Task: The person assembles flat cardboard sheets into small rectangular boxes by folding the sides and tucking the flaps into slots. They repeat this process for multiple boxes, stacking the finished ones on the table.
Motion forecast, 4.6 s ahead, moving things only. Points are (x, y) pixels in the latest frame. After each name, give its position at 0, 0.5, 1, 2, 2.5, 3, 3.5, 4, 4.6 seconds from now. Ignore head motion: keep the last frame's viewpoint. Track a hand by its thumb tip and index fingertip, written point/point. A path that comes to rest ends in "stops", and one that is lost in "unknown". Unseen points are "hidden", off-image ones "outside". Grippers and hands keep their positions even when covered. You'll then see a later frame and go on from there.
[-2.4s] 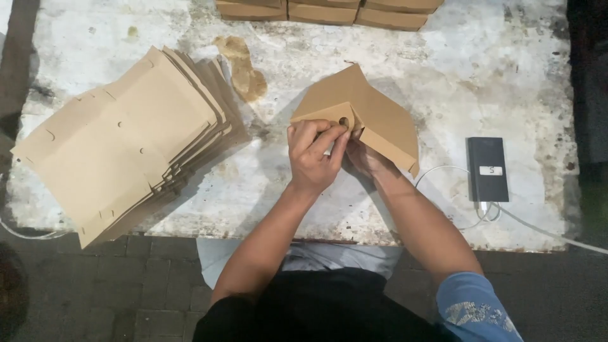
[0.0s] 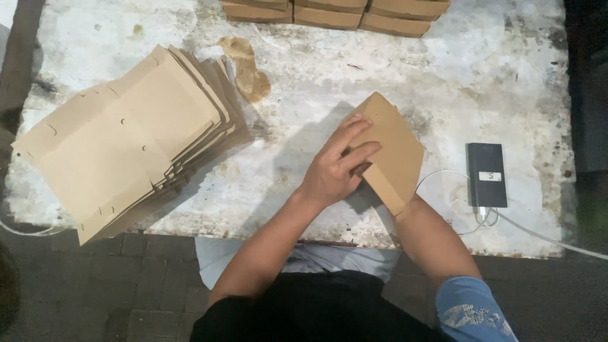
brown cardboard box: (385, 152) (321, 101) (336, 119) (309, 116) (310, 106) (309, 110) stops
left hand: (376, 155)/(382, 146) (286, 97)/(290, 97) (291, 108)/(303, 93) (354, 157)/(331, 135) (339, 137)/(336, 138) (344, 139)/(340, 141) (344, 142)/(343, 142) (342, 140)/(339, 138) (343, 141)/(349, 136)

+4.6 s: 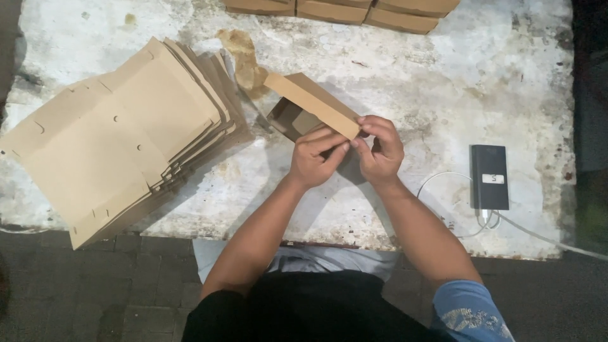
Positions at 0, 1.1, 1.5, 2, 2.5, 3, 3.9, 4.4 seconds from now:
brown cardboard box: (313, 109) (347, 129) (347, 111) (359, 98) (358, 96) (353, 90) (357, 95) (357, 94)
left hand: (348, 141)/(355, 135) (313, 120)/(302, 122) (321, 124)/(318, 128) (341, 129)/(342, 127) (343, 130)/(345, 130) stops
right hand: (352, 138)/(359, 129) (394, 115)/(400, 116) (350, 151)/(356, 136) (356, 136)/(380, 125) (353, 136)/(367, 129) (352, 131)/(361, 129) (349, 137)/(351, 136) (346, 136)/(347, 133)

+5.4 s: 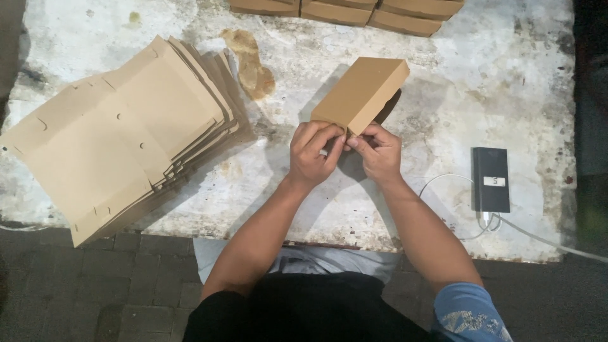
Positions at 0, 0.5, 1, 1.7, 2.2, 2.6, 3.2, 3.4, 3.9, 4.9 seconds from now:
brown cardboard box: (360, 97) (361, 97) (361, 95) (357, 101) (342, 97) (355, 94) (348, 98) (349, 98) (334, 98) (404, 76)
left hand: (347, 134)/(344, 132) (348, 135)/(345, 133) (349, 138)/(346, 134) (345, 133)/(345, 129) (293, 109)/(289, 101) (336, 132)/(332, 124) (339, 134)/(334, 129) (342, 136)/(336, 131) (351, 138)/(342, 137) (349, 136)/(348, 104)
right hand: (348, 138)/(352, 136) (349, 138)/(352, 135) (357, 134)/(355, 128) (359, 139)/(354, 133) (372, 118)/(396, 87) (360, 156)/(380, 108) (355, 135)/(358, 121) (354, 135)/(356, 121) (349, 143)/(353, 110) (445, 100)/(453, 96)

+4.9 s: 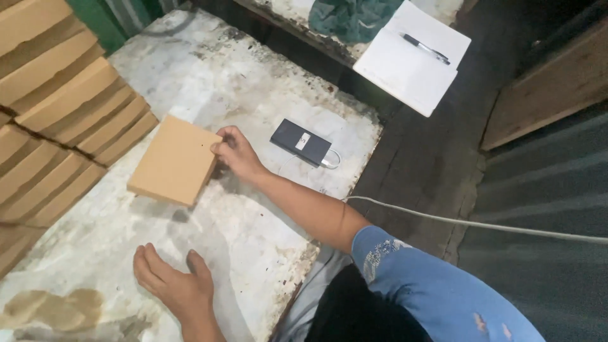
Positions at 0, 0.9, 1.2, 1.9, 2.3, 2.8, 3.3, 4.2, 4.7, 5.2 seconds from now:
brown cardboard box: (176, 161) (137, 173) stops
die-cut cardboard box blank: outside outside outside outside outside outside outside (87, 277) (90, 267) (84, 269)
left hand: (186, 251)/(147, 248) (201, 253)/(176, 246) outside outside outside outside outside (224, 287)/(194, 263) (204, 260)/(204, 263) (191, 261)/(195, 267)
right hand: (209, 150)/(211, 142) (193, 200)/(191, 198) (203, 227)/(200, 223) (191, 241)/(192, 238) (191, 242)/(192, 239) (192, 244)/(192, 241) (191, 242)/(193, 239) (188, 225)/(175, 205) (184, 213)/(178, 190) (191, 226)/(188, 221)

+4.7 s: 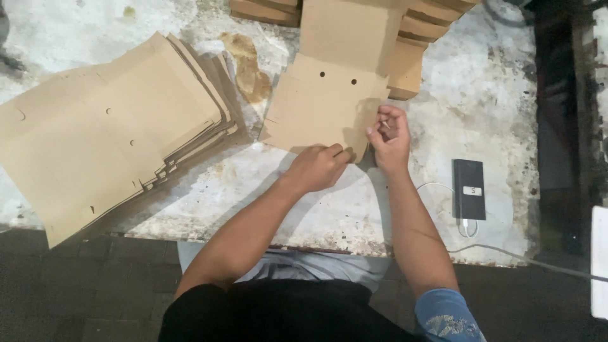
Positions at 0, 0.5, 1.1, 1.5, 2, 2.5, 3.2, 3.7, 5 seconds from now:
die-cut cardboard box blank: (334, 82) (324, 78) (312, 77) (316, 75) (317, 75) (314, 75) (319, 77) (308, 85) (388, 74)
left hand: (345, 163)/(343, 165) (334, 152)/(330, 158) (340, 142)/(340, 144) (340, 142)/(342, 141) (340, 145)/(340, 136) (336, 141)/(342, 132) (331, 139)/(330, 131) (334, 141)/(334, 131) (317, 120)/(318, 129)
right hand: (372, 125)/(390, 109) (358, 136)/(361, 131) (350, 139)/(359, 131) (348, 140)/(358, 127) (345, 145)/(356, 130) (342, 142)/(346, 138) (333, 150)/(347, 139) (343, 146)/(352, 136) (388, 115)/(425, 102)

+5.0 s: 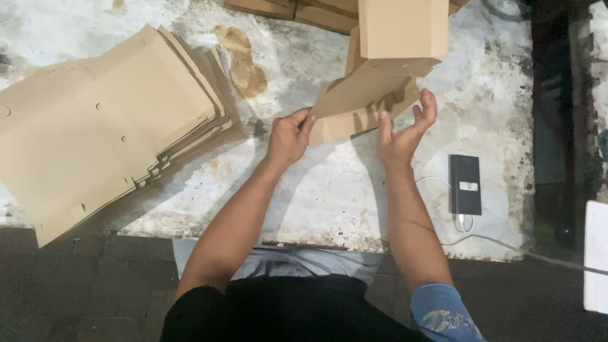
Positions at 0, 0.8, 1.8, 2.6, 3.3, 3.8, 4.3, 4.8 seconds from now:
die-cut cardboard box blank: (385, 68) (395, 68) (393, 74) (340, 67) (318, 92) (311, 97) (313, 100) (314, 103)
left hand: (313, 116)/(314, 125) (324, 124)/(324, 123) (332, 134)/(335, 135) (301, 119)/(295, 119) (342, 127)/(340, 109) (336, 129)/(333, 133) (337, 134)/(334, 137) (342, 137)/(340, 138)
right hand: (384, 111)/(422, 97) (345, 131)/(347, 129) (339, 134)/(346, 125) (384, 116)/(402, 108) (328, 150)/(344, 114) (348, 129)/(349, 137) (348, 128)/(347, 131) (348, 130)/(347, 127)

